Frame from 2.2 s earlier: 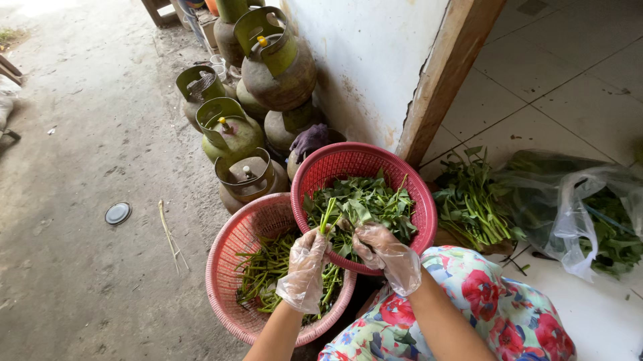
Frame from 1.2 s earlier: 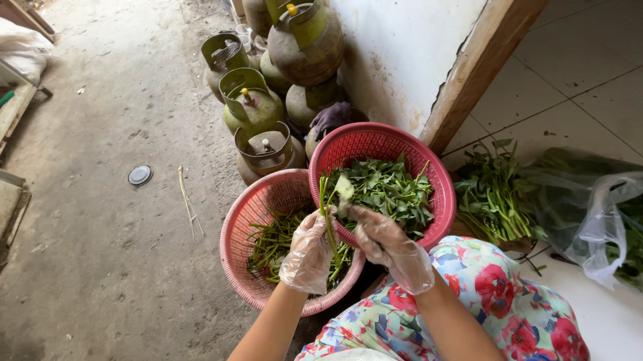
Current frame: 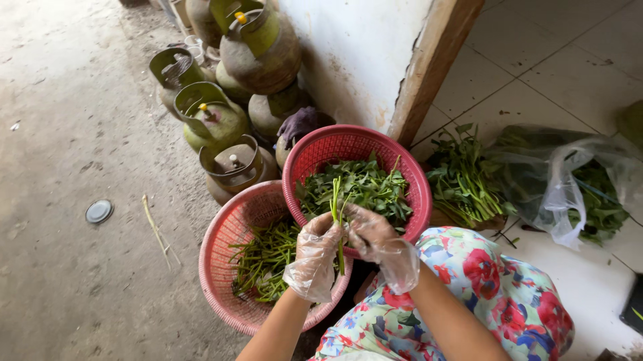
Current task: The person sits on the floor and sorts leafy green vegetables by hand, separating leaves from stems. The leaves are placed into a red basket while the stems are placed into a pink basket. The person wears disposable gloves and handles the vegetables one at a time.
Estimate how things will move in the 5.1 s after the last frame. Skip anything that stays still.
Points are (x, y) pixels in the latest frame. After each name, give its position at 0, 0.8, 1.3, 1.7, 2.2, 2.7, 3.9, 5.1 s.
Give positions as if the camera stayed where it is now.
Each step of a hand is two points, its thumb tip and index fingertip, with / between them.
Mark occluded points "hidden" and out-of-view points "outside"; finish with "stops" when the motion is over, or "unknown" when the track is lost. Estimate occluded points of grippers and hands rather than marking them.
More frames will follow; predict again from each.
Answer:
small dark knife: (345, 215) (364, 203) (383, 196) (402, 207) (514, 223) (550, 283) (423, 210) (554, 306)
bunch of long green stalks: (337, 221) (361, 217) (380, 225) (390, 224) (477, 246) (520, 287) (393, 229) (538, 318)
left hand: (341, 224)/(343, 214) (369, 224)/(368, 198) (392, 238)/(393, 213) (405, 229)/(408, 208) (473, 249)/(482, 242) (519, 284)/(537, 268) (398, 225)/(393, 216) (544, 314)/(564, 292)
right hand: (353, 220)/(344, 203) (371, 217)/(365, 199) (382, 205)/(380, 195) (401, 213)/(394, 212) (515, 240)/(510, 229) (542, 308)/(579, 288) (421, 227)/(423, 213) (542, 330)/(571, 309)

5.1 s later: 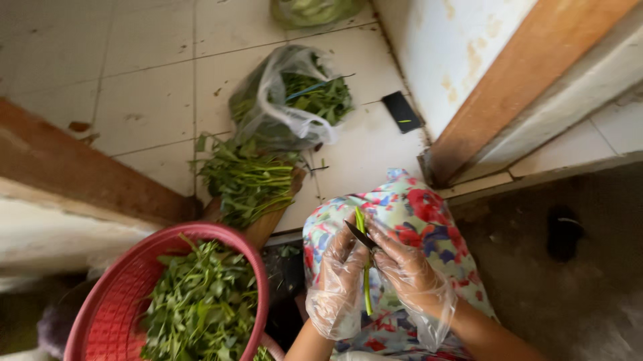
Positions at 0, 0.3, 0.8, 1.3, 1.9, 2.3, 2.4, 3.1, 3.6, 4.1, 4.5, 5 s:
small dark knife: (361, 236) (397, 218) (422, 205) (425, 220) (409, 224) (402, 220) (404, 219) (306, 243) (221, 264) (221, 298) (225, 279) (227, 278)
bunch of long green stalks: (365, 256) (404, 244) (426, 242) (422, 236) (408, 236) (406, 248) (406, 249) (320, 272) (221, 339) (228, 306) (239, 304) (235, 298)
left hand: (363, 249)/(356, 216) (404, 237)/(402, 208) (428, 240)/(430, 209) (427, 229)/(427, 208) (413, 228)/(412, 211) (409, 238)/(408, 217) (414, 239)/(415, 220) (322, 270)/(308, 240) (210, 328)/(201, 327) (215, 306)/(206, 295) (228, 302)/(227, 288) (232, 304)/(218, 292)
right hand: (375, 258)/(368, 227) (412, 245)/(413, 211) (434, 232)/(431, 203) (444, 248)/(437, 219) (424, 256)/(419, 227) (417, 254)/(411, 226) (421, 254)/(416, 224) (327, 263)/(312, 239) (237, 272)/(223, 253) (243, 303)/(223, 288) (242, 283)/(228, 270) (242, 287)/(228, 279)

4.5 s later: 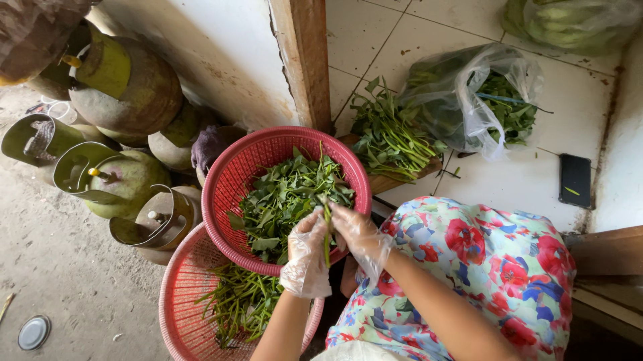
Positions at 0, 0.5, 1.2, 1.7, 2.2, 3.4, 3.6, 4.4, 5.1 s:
red plastic basket: (286, 201) (286, 201) (286, 201) (286, 201) (286, 201) (294, 185) (391, 128) (518, 185) (520, 181)
small dark knife: (325, 205) (329, 205) (327, 213) (326, 218) (330, 197) hidden hidden (614, 183) (572, 168)
bunch of long green stalks: (327, 231) (329, 224) (314, 222) (325, 220) (337, 225) hidden hidden hidden hidden
bunch of leafy green stalks: hidden hidden hidden hidden hidden hidden hidden (401, 154) (381, 126)
left hand: (327, 223)/(331, 213) (329, 226)/(323, 210) (315, 228)/(310, 207) (321, 222)/(321, 207) (337, 231)/(339, 213) (257, 227)/(241, 193) (354, 177)/(330, 137) (441, 175)/(432, 166) (394, 149)/(385, 131)
right hand: (335, 217)/(330, 200) (336, 221)/(327, 206) (340, 221)/(329, 204) (340, 232)/(328, 214) (341, 201)/(331, 195) (388, 178)/(386, 178) (504, 144)/(502, 140) (612, 188)/(618, 203) (488, 168)/(482, 163)

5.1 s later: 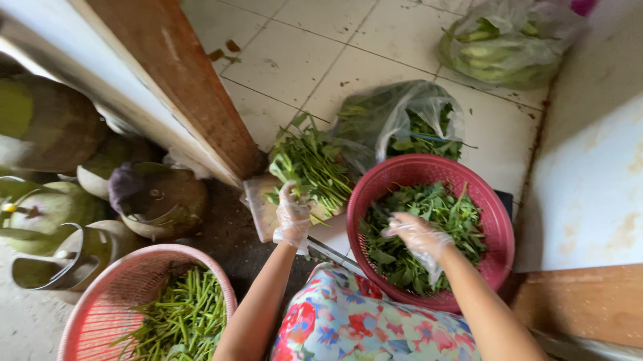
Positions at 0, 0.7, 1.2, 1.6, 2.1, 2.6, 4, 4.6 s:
small dark knife: (458, 231) (372, 225) (390, 219) (404, 215) (421, 209) (397, 211) (388, 215) (395, 210)
bunch of leafy green stalks: (286, 180) (351, 227) (386, 236) (392, 235) (394, 206) (397, 215) (393, 212) (392, 213)
left hand: (303, 202)/(294, 183) (334, 263)/(301, 212) (358, 252)/(366, 206) (377, 249)/(383, 214) (380, 234)/(383, 207) (387, 238)/(392, 216) (387, 238)/(388, 211) (381, 239)/(386, 215)
right hand: (391, 223)/(391, 215) (377, 251)/(377, 222) (413, 221)/(411, 220) (434, 210)/(426, 212) (427, 238)/(425, 211) (400, 230)/(401, 205) (394, 236)/(398, 209) (393, 234)/(394, 213)

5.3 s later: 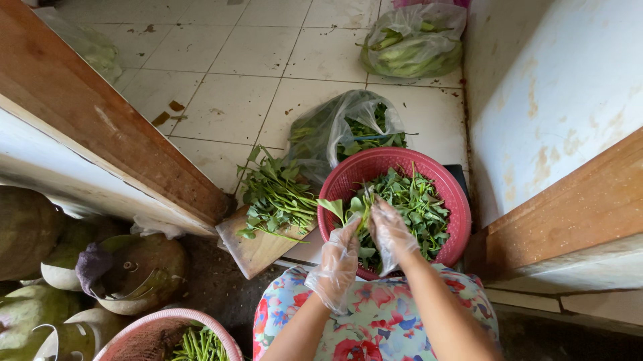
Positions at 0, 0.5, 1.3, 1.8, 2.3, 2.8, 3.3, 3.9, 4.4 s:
small dark knife: (369, 195) (358, 202) (339, 215) (368, 193) (350, 210) hidden hidden hidden hidden
bunch of leafy green stalks: (354, 215) (351, 212) (340, 213) (356, 220) (350, 216) (351, 215) (347, 213) (346, 212) (338, 209)
left hand: (354, 237)/(356, 218) (349, 234)/(354, 218) (338, 223)/(341, 206) (352, 234)/(355, 218) (348, 225)/(350, 215) (345, 218)/(349, 215) (345, 223)/(344, 217) (343, 220)/(348, 220) (337, 216)/(340, 215)
right hand: (372, 208)/(368, 196) (372, 205)/(367, 201) (350, 238)/(344, 215) (372, 211)/(369, 193) (360, 227)/(355, 216) (368, 222)/(360, 211) (381, 211)/(374, 202) (361, 223)/(352, 206) (357, 231)/(349, 215)

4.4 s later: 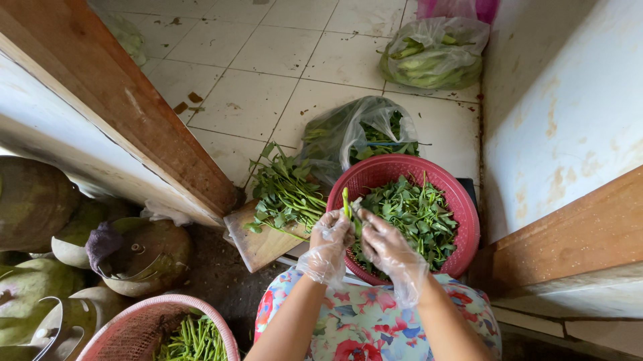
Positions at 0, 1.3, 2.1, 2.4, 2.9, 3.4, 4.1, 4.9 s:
small dark knife: hidden hidden (360, 206) (350, 216) (358, 207) (370, 217) (387, 231) (402, 202)
bunch of leafy green stalks: (347, 208) (363, 211) (359, 212) (353, 209) (362, 211) (376, 216) hidden hidden
leafy green sprig: hidden hidden hidden hidden hidden hidden (259, 212) (259, 198)
left hand: (345, 215)/(348, 214) (355, 219)/(357, 223) (356, 222)/(357, 206) (353, 216)/(355, 205) (360, 225)/(362, 210) (361, 217)/(364, 223) (278, 233)/(275, 221) (261, 214)/(260, 212)
right hand: (365, 231)/(357, 215) (374, 223)/(365, 220) (372, 224)/(366, 206) (360, 236)/(354, 213) (365, 227)/(361, 208) (385, 222)/(376, 223) (394, 238)/(406, 252) (409, 219)/(408, 205)

